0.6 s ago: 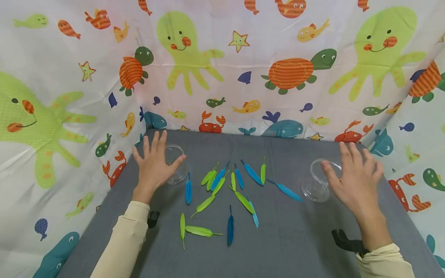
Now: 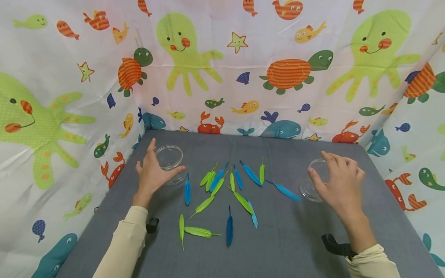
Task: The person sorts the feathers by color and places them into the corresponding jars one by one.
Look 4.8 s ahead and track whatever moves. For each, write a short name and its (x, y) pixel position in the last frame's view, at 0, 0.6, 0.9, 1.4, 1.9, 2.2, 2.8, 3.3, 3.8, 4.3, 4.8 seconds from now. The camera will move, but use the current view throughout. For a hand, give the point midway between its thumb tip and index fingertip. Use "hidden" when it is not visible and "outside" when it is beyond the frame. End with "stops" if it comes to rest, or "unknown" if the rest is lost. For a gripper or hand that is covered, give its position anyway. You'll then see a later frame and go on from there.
blue feather: (286, 192) (286, 192) (286, 192) (280, 187) (279, 183) (277, 179) (255, 162) (232, 159) (215, 156) (198, 153) (185, 152)
left hand: (171, 153) (168, 155) (167, 157) (171, 164) (172, 165) (173, 166) (174, 168) stops
right hand: (316, 162) (287, 174) (284, 180) (284, 185) (281, 188) (276, 179) (254, 162) (233, 157) (215, 155) (198, 152) (184, 152)

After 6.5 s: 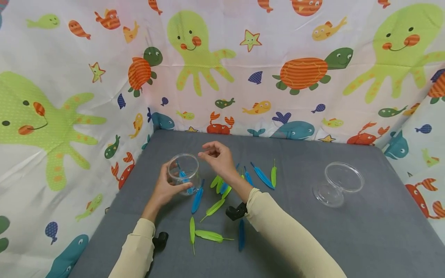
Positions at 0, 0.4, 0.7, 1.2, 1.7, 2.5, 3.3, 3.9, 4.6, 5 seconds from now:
blue feather: (262, 176) (262, 176) (262, 176) (262, 176) (262, 176) (262, 178) (254, 164) (242, 151) (222, 143) (211, 148)
right hand: (203, 151) (225, 149) (238, 152) (254, 156) (259, 165) (262, 174) (254, 161) (241, 148) (220, 142) (211, 144)

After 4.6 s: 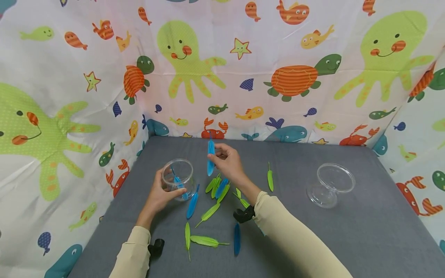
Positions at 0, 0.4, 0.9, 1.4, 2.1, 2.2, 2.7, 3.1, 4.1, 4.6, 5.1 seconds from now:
blue feather: (211, 156) (201, 160) (193, 160) (186, 164) (183, 176) (183, 177) (185, 183) stops
blue feather: (241, 189) (241, 189) (241, 189) (241, 189) (241, 189) (241, 189) (241, 189) (242, 188) (243, 185) (243, 186) (237, 166)
right hand: (211, 151) (203, 154) (195, 154) (188, 159) (185, 160) (185, 159) (189, 157) (211, 152) (242, 179) (244, 179) (237, 161)

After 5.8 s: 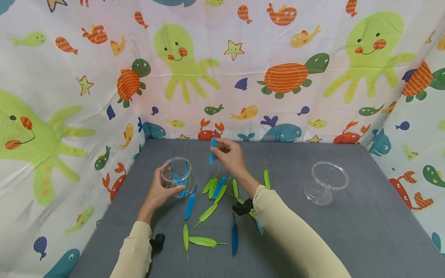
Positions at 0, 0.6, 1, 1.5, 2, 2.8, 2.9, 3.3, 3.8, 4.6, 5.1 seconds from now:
blue feather: (213, 150) (200, 153) (191, 154) (186, 158) (183, 160) (183, 176) (183, 176) hidden hidden hidden hidden
right hand: (214, 144) (202, 147) (192, 149) (187, 154) (184, 155) (187, 152) (189, 153) (198, 155) (206, 160) (223, 168) (224, 176)

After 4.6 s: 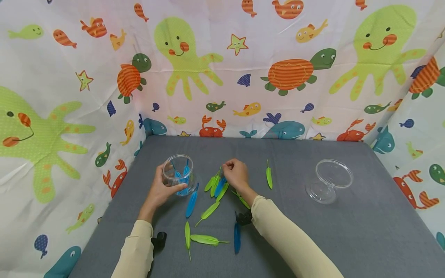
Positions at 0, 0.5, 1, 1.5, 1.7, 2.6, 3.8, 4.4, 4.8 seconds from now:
blue feather: (220, 185) (220, 185) (222, 185) (223, 177) (225, 176) (217, 161) (198, 153) (192, 155) (189, 153)
right hand: (225, 165) (226, 173) (225, 180) (224, 180) (228, 178) (216, 155) (198, 150) (192, 152) (189, 150)

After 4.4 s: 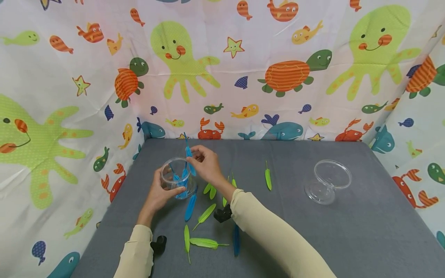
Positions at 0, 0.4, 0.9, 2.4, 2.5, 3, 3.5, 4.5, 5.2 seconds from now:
clear plastic jar: (179, 178) (179, 178) (178, 178) (178, 179) (178, 179) (178, 181) (171, 188) (155, 191) (155, 190)
blue feather: (190, 158) (187, 157) (182, 155) hidden hidden hidden (181, 173) (178, 174) (184, 174)
left hand: (179, 176) (179, 176) (178, 175) (178, 177) (178, 176) (178, 180) (170, 185) (154, 189) (156, 188)
right hand: (190, 155) (188, 153) (184, 157) (186, 161) (186, 160) (194, 159) (190, 169) (172, 178) (191, 175)

